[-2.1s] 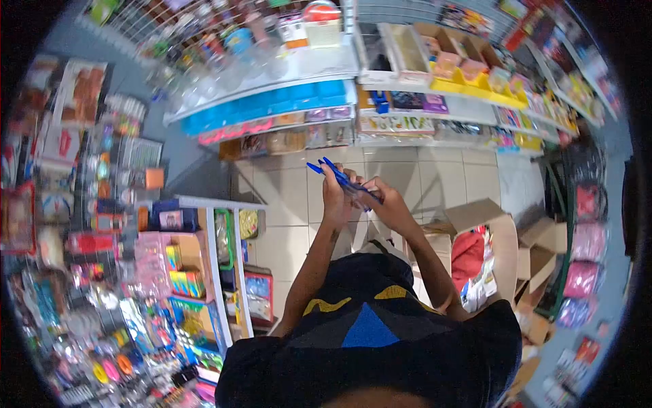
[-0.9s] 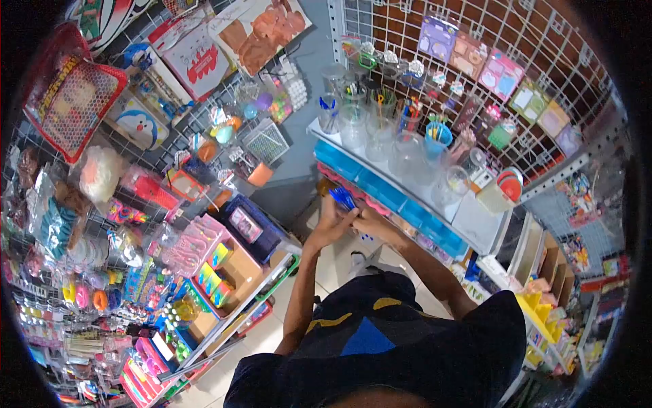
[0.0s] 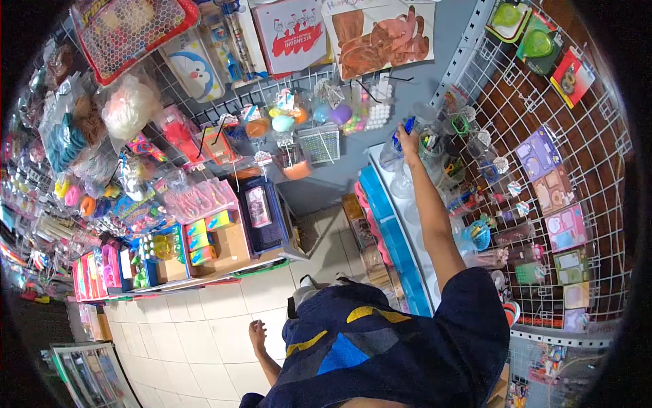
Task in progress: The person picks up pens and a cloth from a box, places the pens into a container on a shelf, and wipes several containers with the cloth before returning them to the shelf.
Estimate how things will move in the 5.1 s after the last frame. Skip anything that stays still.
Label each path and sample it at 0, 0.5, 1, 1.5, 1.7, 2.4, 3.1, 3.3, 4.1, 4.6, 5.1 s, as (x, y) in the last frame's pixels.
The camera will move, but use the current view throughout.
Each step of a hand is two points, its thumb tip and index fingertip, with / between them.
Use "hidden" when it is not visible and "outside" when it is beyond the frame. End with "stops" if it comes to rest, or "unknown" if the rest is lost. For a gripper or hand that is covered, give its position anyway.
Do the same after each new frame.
bunch of blue pens: (405, 129) (396, 142) stops
red cloth: outside outside outside outside outside outside outside outside outside (338, 396) (355, 336)
left hand: (260, 319)/(259, 320) (278, 331)/(280, 332) (271, 321)/(273, 322) (268, 288)/(269, 289) (279, 294)/(278, 293) (306, 339)/(305, 337) (308, 375)/(308, 370) (305, 364)/(305, 360) outside outside (341, 279)/(355, 257)
right hand: (398, 122)/(399, 129) (390, 141)/(403, 132) (385, 157)/(396, 144) (359, 339)/(356, 341) (343, 374)/(339, 373) outside outside outside outside (355, 401)/(349, 384) (379, 336)/(369, 325)

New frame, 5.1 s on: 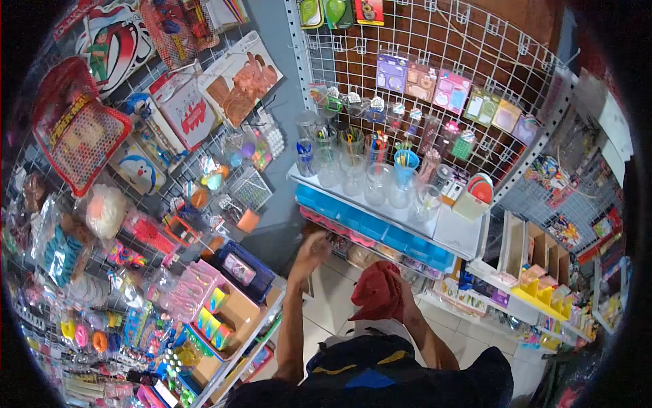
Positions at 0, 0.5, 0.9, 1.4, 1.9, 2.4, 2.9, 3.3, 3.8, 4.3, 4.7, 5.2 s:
red cloth: (378, 291) (377, 244) (353, 208) (362, 219) (395, 234) (418, 222) (434, 223) (435, 222) (440, 238) (438, 244) (428, 242) (425, 221)
clear plastic jar: (328, 166) (323, 168) (312, 180) (340, 209) (366, 237) (422, 231) (442, 235) (435, 233) (440, 241) (437, 249) (427, 248) (427, 238)
left hand: (328, 255)/(325, 234) (330, 174)/(321, 168) (320, 180)/(306, 171) (328, 213)/(324, 174) (350, 238)/(368, 203) (416, 214)/(420, 171) (446, 233)/(450, 183) (448, 219)/(450, 183) (458, 231)/(472, 185) (451, 236)/(468, 187) (436, 224)/(452, 189) (434, 225)/(440, 188)
right hand: (391, 270)/(377, 271) (383, 223)/(377, 225) (362, 184)/(357, 185) (360, 195)/(364, 188) (393, 241)/(387, 226) (412, 234)/(410, 220) (432, 239)/(435, 215) (425, 227)/(429, 211) (458, 227)/(442, 213) (449, 232)/(448, 213) (438, 227)/(437, 217) (417, 232)/(421, 215)

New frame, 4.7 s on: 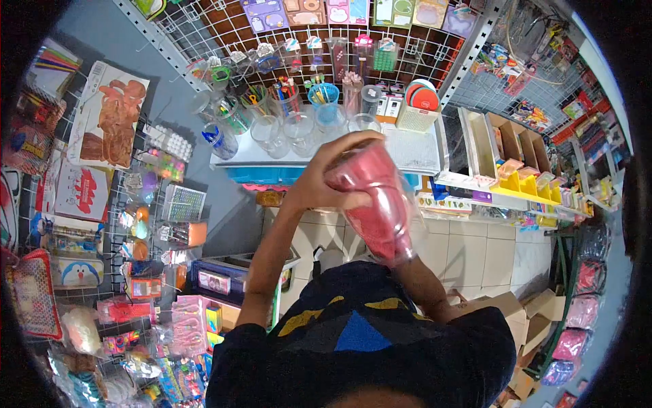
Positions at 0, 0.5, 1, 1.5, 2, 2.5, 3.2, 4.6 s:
red cloth: (375, 199) (361, 178) (367, 214) (432, 202) (404, 178) (374, 183) (392, 153) (368, 167)
clear plastic jar: (377, 202) (374, 189) (364, 208) (338, 165) (372, 200) (354, 145) (361, 157) (347, 170)
left hand: (368, 203)/(378, 141) (369, 194)/(361, 142) (347, 211)/(356, 151) (321, 164)/(301, 136) (370, 219)/(377, 172) (317, 174)/(300, 156) (376, 199)/(341, 142) (359, 231)/(333, 149)
right hand: (377, 189)/(375, 169) (352, 205)/(349, 183) (365, 201)/(353, 187) (447, 180)/(426, 173) (380, 149)/(358, 151) (393, 167)/(382, 158) (369, 134)/(377, 134) (330, 181)/(341, 156)

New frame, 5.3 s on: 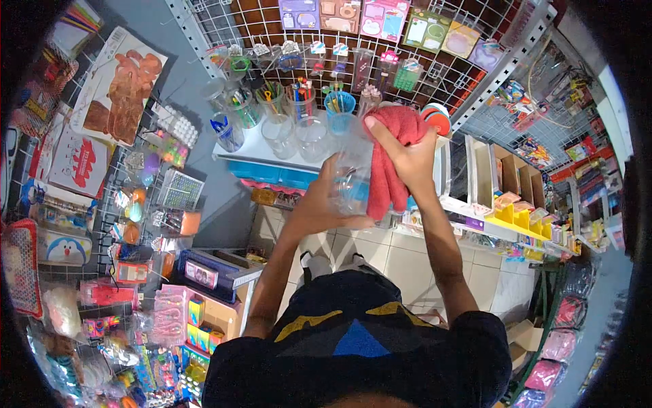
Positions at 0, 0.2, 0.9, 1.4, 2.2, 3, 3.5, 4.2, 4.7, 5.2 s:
red cloth: (392, 151) (395, 153) (387, 188) (371, 195) (365, 186) (292, 214) (328, 226) (357, 220) (354, 217) (343, 213)
clear plastic jar: (357, 168) (357, 166) (329, 140) (330, 142) (317, 167) (246, 200) (230, 163) (247, 133) (250, 127) (250, 127)
clear plastic jar: (279, 136) (279, 136) (279, 136) (279, 136) (279, 136) (279, 136) (279, 136) (279, 136) (279, 136) (263, 152)
left hand: (366, 216)/(346, 157) (365, 212)/(350, 153) (330, 175)/(339, 149) (321, 158)/(305, 131) (303, 184)/(298, 151) (262, 232)/(230, 183) (250, 173)/(216, 162) (262, 145)/(234, 134) (276, 155)/(261, 136) (279, 165)/(262, 157)
right hand: (373, 125)/(378, 120) (373, 130)/(379, 118) (347, 201)/(354, 179) (338, 207)/(345, 180) (370, 164)/(355, 157) (284, 173)/(269, 171) (330, 199)/(323, 202) (369, 198)/(360, 201) (362, 194)/(354, 198) (348, 189)/(345, 189)

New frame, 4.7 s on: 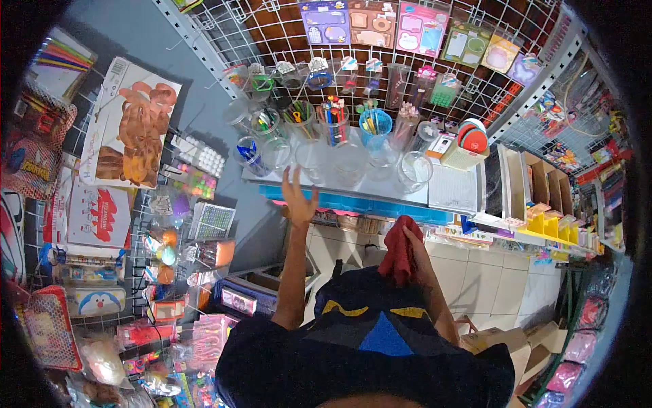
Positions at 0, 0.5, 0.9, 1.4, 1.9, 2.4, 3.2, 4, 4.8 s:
red cloth: (398, 250) (388, 249) (380, 218) (408, 234) (390, 223) (387, 244) (392, 245) (396, 239) (415, 258)
clear plastic jar: (313, 162) (301, 185) (335, 214) (360, 233) (394, 229) (394, 247) (398, 236) (402, 240) (392, 208)
left hand: (315, 186)/(297, 168) (320, 201)/(302, 195) (345, 237)/(326, 205) (350, 262)/(354, 208) (378, 225)/(375, 177) (381, 249)/(392, 194) (405, 240)/(412, 190) (405, 232)/(414, 183) (376, 173)/(379, 161)
right hand: (407, 227)/(397, 229) (395, 226)/(389, 222) (371, 212)/(374, 192) (401, 250)/(396, 229) (372, 241)/(367, 217) (383, 249)/(376, 216) (384, 241)/(382, 215) (385, 240)/(391, 213) (424, 244)/(414, 230)

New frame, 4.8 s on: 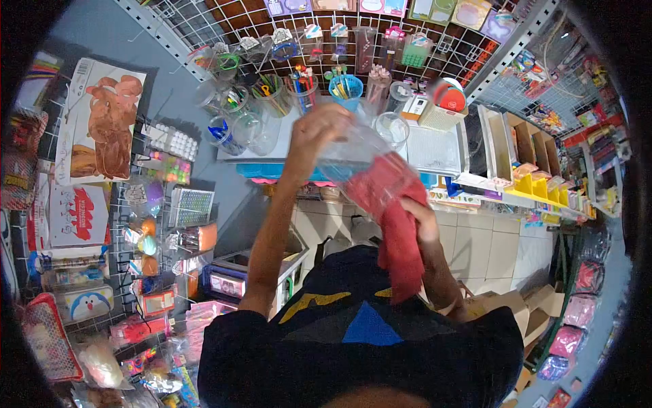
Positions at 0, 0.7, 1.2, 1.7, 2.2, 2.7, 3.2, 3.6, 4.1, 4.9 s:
red cloth: (395, 216) (387, 159) (386, 145) (369, 155) (361, 155) (347, 197) (349, 174) (344, 191) (339, 194) (329, 201)
clear plastic jar: (365, 166) (351, 166) (347, 165) (343, 118) (338, 149) (325, 204) (332, 190) (323, 212) (321, 220) (273, 163)
left hand: (343, 129)/(345, 117) (355, 164)/(358, 141) (300, 154)/(310, 142) (336, 150)/(306, 136) (357, 180)/(322, 133) (347, 231)/(341, 167) (367, 210)/(332, 150) (359, 228)/(350, 169) (340, 201)/(336, 176) (280, 175)/(274, 163)
right hand: (403, 201)/(391, 188) (373, 137)/(363, 132) (388, 126)/(377, 118) (345, 155)/(363, 132) (352, 115)/(365, 112) (328, 190)/(346, 172) (333, 148)/(346, 141) (331, 168)/(333, 150) (340, 157)/(336, 142) (330, 216)/(330, 195)

